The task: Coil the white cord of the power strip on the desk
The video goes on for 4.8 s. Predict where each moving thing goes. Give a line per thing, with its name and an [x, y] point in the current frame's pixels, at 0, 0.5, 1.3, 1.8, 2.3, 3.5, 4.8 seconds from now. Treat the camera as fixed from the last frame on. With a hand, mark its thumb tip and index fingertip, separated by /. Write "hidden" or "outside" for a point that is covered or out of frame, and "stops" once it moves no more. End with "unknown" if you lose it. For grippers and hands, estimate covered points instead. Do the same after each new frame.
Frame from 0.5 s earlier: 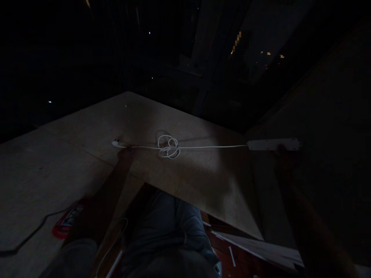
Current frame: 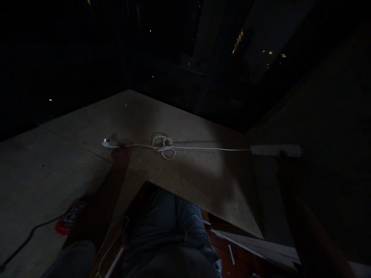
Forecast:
white power strip with cord: [270, 152] [263, 162] [224, 183] [215, 183] [217, 186] [201, 171] [179, 166]

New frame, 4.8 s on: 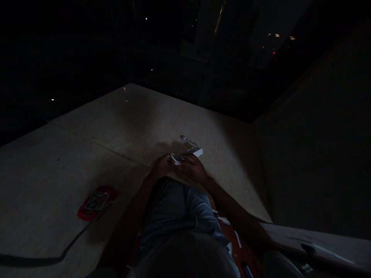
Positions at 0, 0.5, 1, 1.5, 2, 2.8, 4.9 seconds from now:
white power strip with cord: [187, 156] [173, 160] [175, 175] [172, 166] [170, 154] [169, 141] [153, 148]
right hand: [180, 167]/[176, 161] [196, 152]/[194, 148] [188, 148]/[188, 145] [199, 139]/[199, 140] [226, 136]/[229, 138] [198, 153]/[197, 152] [199, 144]/[200, 145]

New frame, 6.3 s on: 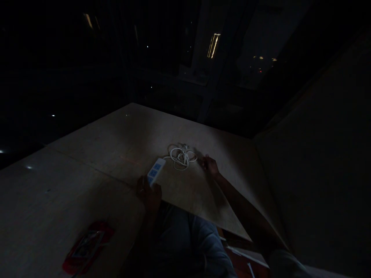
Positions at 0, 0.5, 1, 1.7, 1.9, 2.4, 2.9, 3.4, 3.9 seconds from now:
left hand: [156, 184]/[146, 176] [195, 202]/[197, 196] [185, 214]/[195, 203] [183, 218]/[194, 205] [183, 219]/[193, 205] [184, 217]/[197, 204] [186, 217]/[195, 202] [190, 219]/[196, 203] [188, 223]/[196, 202]
right hand: [206, 153]/[201, 162] [242, 208]/[237, 204] [236, 206]/[231, 202] [238, 208]/[233, 203] [239, 208]/[234, 202] [238, 208]/[234, 203] [240, 210]/[234, 205] stops

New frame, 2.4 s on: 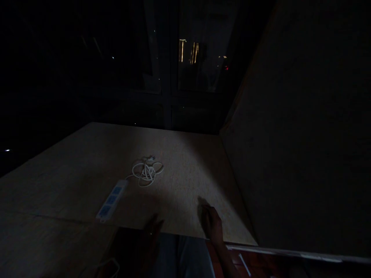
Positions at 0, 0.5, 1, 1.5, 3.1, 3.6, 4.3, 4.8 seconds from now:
white power strip with cord: [112, 199] [112, 199] [112, 199] [112, 199] [118, 198] [128, 197] [143, 196] [151, 197]
left hand: [151, 239]/[163, 221] [156, 238]/[162, 219] [161, 239]/[163, 219] [159, 244]/[164, 218] [153, 176]/[140, 165] unknown

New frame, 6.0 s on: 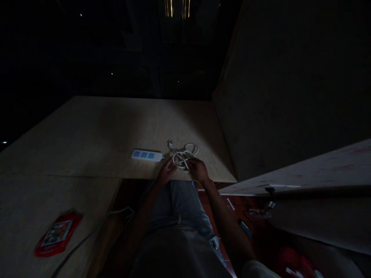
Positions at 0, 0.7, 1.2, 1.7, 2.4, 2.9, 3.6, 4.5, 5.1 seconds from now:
left hand: [178, 166]/[175, 157] [180, 167]/[173, 157] [180, 167]/[172, 157] [178, 163]/[176, 162] [177, 163]/[174, 155] [177, 156]/[178, 155] [177, 155]/[178, 154] [171, 150]/[171, 153] [182, 165]/[181, 158]
right hand: [187, 164]/[183, 163] [193, 164]/[191, 163] [203, 164]/[202, 164] [204, 163]/[203, 162] [195, 162]/[194, 161] [209, 159]/[206, 160] [204, 162]/[202, 163] [213, 162]/[213, 163] [211, 153]/[208, 150]

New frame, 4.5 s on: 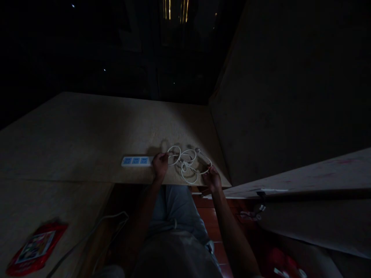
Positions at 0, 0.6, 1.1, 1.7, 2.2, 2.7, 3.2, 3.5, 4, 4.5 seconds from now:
left hand: [168, 154]/[167, 156] [179, 170]/[178, 162] [195, 178]/[191, 175] [180, 169]/[177, 165] [179, 161]/[178, 160] [185, 164]/[181, 172] [172, 154]/[171, 159] [170, 156]/[170, 159] [174, 156]/[173, 159] [171, 158]/[170, 161]
right hand: [209, 167]/[209, 168] [208, 159]/[206, 155] [200, 154]/[203, 153] [175, 166]/[168, 162] [198, 164]/[194, 160] [192, 163]/[189, 161] [197, 159]/[197, 161] [202, 163]/[200, 165] [188, 158]/[182, 151] [215, 143]/[213, 146]

